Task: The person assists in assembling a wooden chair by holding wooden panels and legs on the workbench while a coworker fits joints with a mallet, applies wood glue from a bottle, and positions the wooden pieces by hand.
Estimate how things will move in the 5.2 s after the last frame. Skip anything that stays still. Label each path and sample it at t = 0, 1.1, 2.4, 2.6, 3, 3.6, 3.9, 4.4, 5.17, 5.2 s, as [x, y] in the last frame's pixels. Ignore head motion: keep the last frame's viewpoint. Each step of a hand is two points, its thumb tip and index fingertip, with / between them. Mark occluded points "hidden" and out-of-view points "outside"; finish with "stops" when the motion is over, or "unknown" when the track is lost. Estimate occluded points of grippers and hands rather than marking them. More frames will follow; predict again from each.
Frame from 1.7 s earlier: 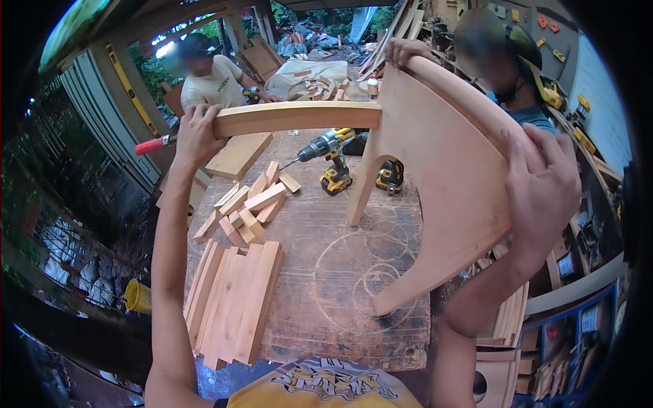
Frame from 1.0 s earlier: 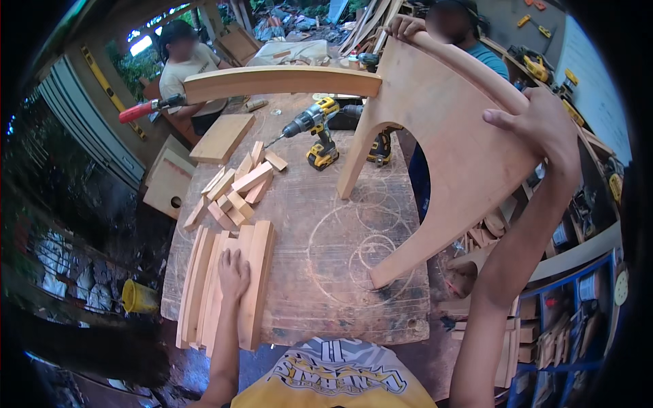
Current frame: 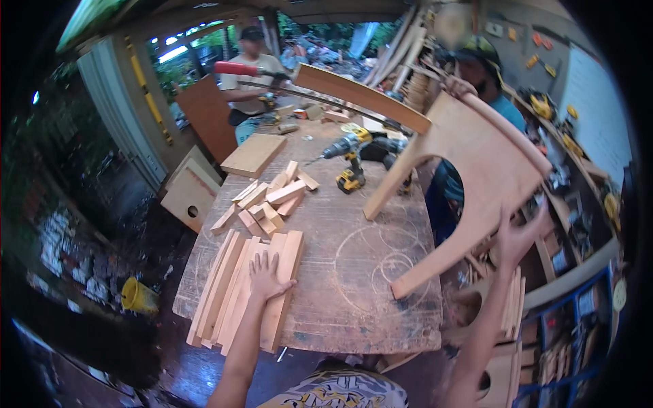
arched wooden chair panel with attached curved rail: [480, 158] [481, 153] [476, 158] [476, 157] [481, 163] [494, 176] stops
left hand: [295, 279]/[278, 250] [293, 280]/[277, 251] [302, 248]/[295, 225] [302, 242]/[293, 225] [302, 241]/[293, 230] [304, 240]/[296, 233] stops
right hand: [509, 205]/[543, 199] [399, 282]/[412, 278] [398, 281]/[410, 279] [397, 282]/[409, 280] [397, 283]/[410, 282] [399, 283]/[414, 281] [400, 284]/[416, 281] [434, 308]/[444, 304] [446, 288]/[446, 307] [446, 288]/[446, 306]

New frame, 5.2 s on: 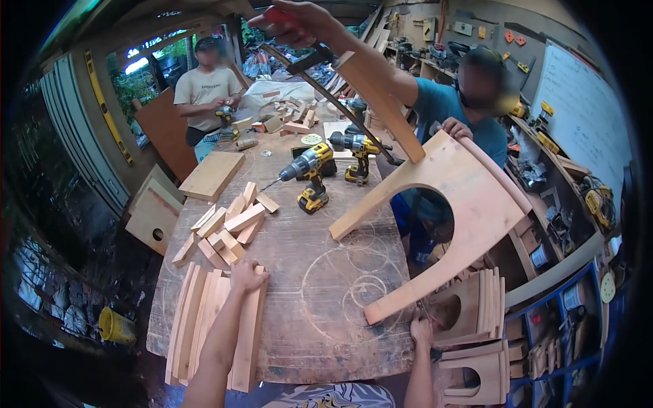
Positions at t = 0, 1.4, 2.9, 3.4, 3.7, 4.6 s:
left hand: [269, 271]/[260, 266] [270, 268]/[259, 262] [268, 268]/[258, 261] [267, 268]/[257, 260] [266, 265]/[261, 261] [233, 256]/[221, 245]
right hand: [420, 305]/[421, 320] [410, 308]/[410, 305] [409, 307]/[406, 305] [410, 306]/[404, 305] [410, 307]/[405, 307] [507, 190]/[540, 176]

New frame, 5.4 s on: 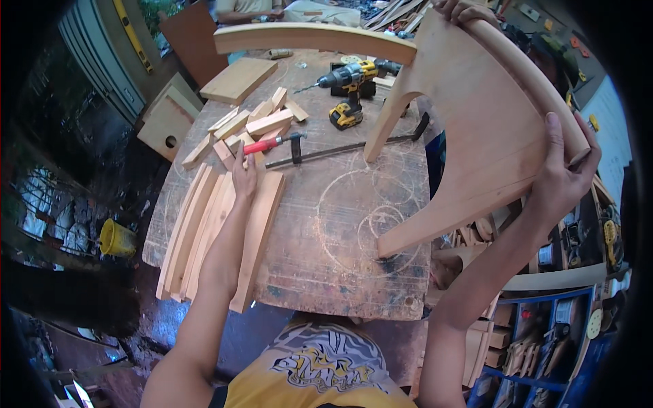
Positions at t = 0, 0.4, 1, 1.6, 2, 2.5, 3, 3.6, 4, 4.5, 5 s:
arched wooden chair panel with attached curved rail: [480, 117] [480, 112] [466, 105] [468, 105] [469, 101] [467, 87] [490, 118] [493, 141] [482, 126] [473, 102] [481, 106]
left hand: [254, 151]/[244, 141] [255, 159]/[241, 147] [259, 168]/[246, 142] [263, 170]/[246, 142] [260, 168]/[246, 142] [259, 169]/[243, 143] [251, 165]/[233, 144] [264, 166]/[251, 151] [266, 167]/[258, 173] stops
right hand: [557, 113]/[576, 117] [543, 118]/[564, 115] [537, 108]/[558, 106] [535, 112]/[558, 110] [544, 112]/[558, 107] [591, 144]/[558, 145] [558, 133]/[541, 133] [570, 136]/[554, 141] [587, 132]/[567, 143] [574, 139]/[567, 150] [583, 149]/[574, 165]

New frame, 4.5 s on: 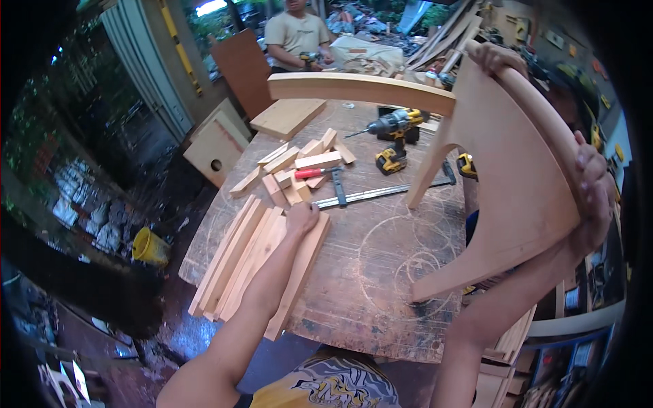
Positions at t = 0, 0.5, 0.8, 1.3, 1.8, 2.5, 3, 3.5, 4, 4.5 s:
arched wooden chair panel with attached curved rail: [510, 153] [517, 158] [504, 145] [500, 164] [425, 55] [445, 136] [438, 132] [401, 42] [451, 108] [510, 168]
left hand: [315, 202]/[308, 209] [314, 203]/[309, 207] [309, 206]/[305, 208] [227, 88]/[242, 87] [240, 89]/[246, 94] [335, 148]/[347, 115] [351, 101]/[336, 102] [230, 90]/[233, 96] [243, 88]/[249, 97] [267, 71]/[269, 80]
right hand: [596, 185]/[590, 196] [604, 194]/[596, 210] [597, 205]/[583, 208] [584, 202]/[570, 209] [549, 172]/[540, 183] [492, 157]/[485, 119] [471, 170]/[449, 172] [557, 155]/[539, 167] [578, 211]/[560, 206] [596, 210]/[584, 205]

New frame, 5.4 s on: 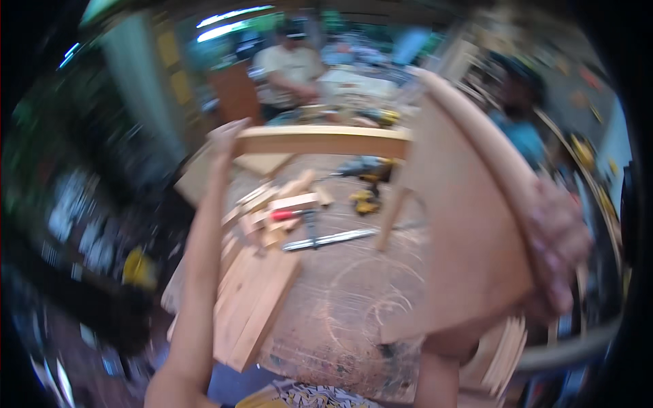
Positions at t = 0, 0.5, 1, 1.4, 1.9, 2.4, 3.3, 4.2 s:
arched wooden chair panel with attached curved rail: [469, 194] [442, 146] [445, 183] [481, 207] [463, 235] [449, 214] [447, 214] [432, 208]
left hand: [230, 116]/[232, 118] [241, 117]/[242, 124] [228, 118]/[231, 120] [224, 114]/[231, 121] [224, 111]/[229, 118] [224, 118]/[228, 124] [214, 125]/[221, 135] [208, 126]/[215, 135]
right hand: [539, 275]/[541, 253] [246, 118]/[247, 116] [355, 101]/[360, 86] [552, 321]/[586, 271] [552, 307]/[549, 280] [521, 288]/[541, 273] [501, 297]/[535, 294] [506, 303]/[530, 293]

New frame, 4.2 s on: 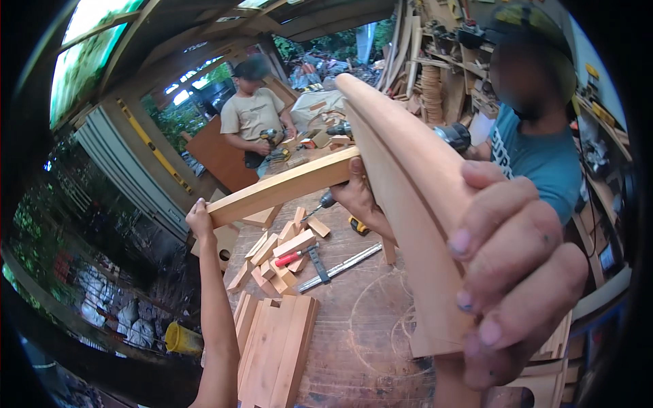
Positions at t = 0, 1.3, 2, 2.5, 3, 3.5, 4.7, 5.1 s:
arched wooden chair panel with attached curved rail: [413, 209] [327, 183] [382, 172] [417, 214] [437, 208] [460, 205] [540, 306] [443, 358]
left hand: [198, 197]/[207, 203] [184, 191]/[190, 194] [200, 191]/[209, 195] [205, 195]/[214, 199] [204, 193]/[214, 198] [202, 183]/[212, 183] [309, 344]/[289, 323] [307, 343]/[290, 322]
right hand: [435, 354]/[488, 329] [403, 334]/[421, 325] [465, 312]/[486, 294] [452, 329]/[481, 304] [475, 326]/[512, 299] [542, 282]/[571, 251] unknown

